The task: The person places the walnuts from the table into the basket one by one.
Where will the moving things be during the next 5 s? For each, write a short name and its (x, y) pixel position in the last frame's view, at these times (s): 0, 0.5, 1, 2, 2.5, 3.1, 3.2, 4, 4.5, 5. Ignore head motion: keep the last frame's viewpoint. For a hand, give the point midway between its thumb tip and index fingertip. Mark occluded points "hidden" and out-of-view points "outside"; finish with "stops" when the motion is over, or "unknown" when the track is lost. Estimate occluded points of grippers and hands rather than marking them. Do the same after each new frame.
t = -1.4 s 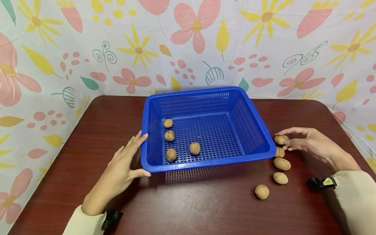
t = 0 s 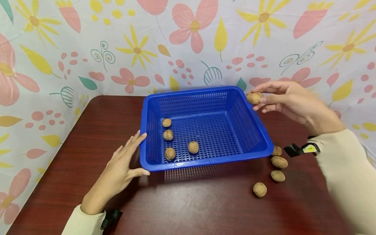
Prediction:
brown walnut: (255, 98) (207, 96) (188, 114) (190, 131) stops
right hand: (262, 96) (213, 94) (193, 113) (195, 130) (196, 127) (213, 108) (222, 107) (297, 137) (288, 144) (281, 149)

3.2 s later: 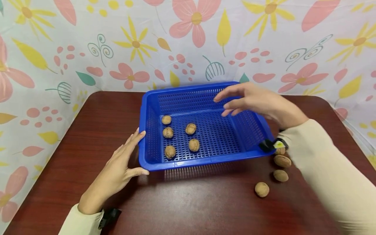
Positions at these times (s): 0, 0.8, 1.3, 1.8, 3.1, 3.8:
brown walnut: (280, 149) (280, 149) (280, 149) (280, 150) (288, 109) (226, 85)
right hand: (224, 104) (303, 137) (292, 144) (285, 148) (294, 107) (231, 82)

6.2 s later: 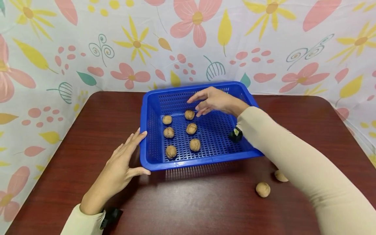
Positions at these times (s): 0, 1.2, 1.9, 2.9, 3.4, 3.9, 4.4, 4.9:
oblong walnut: hidden (284, 162) (284, 162) (297, 141) (271, 107) (218, 100) (202, 117) (212, 135)
right hand: (198, 105) (309, 145) (295, 158) (306, 138) (279, 106) (224, 98) (208, 116) (217, 135)

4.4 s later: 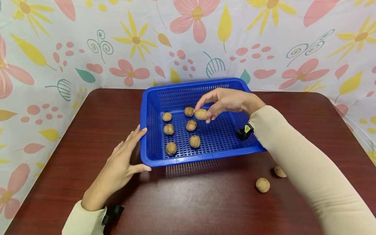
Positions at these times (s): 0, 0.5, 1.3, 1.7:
oblong walnut: (202, 114) (212, 132) (217, 137) (217, 137)
right hand: (208, 113) (216, 132) (221, 135) (223, 124)

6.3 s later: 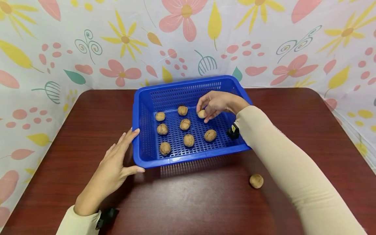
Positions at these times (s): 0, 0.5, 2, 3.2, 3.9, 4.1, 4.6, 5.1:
small pale walnut: (202, 114) (205, 119) stops
round tan walnut: (256, 181) (256, 181) (256, 181) (258, 183) (247, 190) (241, 185) (227, 143) (205, 88)
right hand: (207, 115) (210, 119) (271, 119) (264, 182) (253, 190) (248, 185) (231, 143) (209, 87)

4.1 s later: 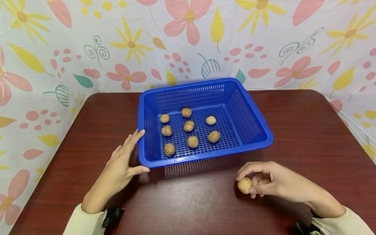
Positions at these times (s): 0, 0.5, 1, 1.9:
round tan walnut: (245, 185) (231, 143) (208, 89) (205, 104)
right hand: (252, 185) (235, 143) (213, 88) (210, 102)

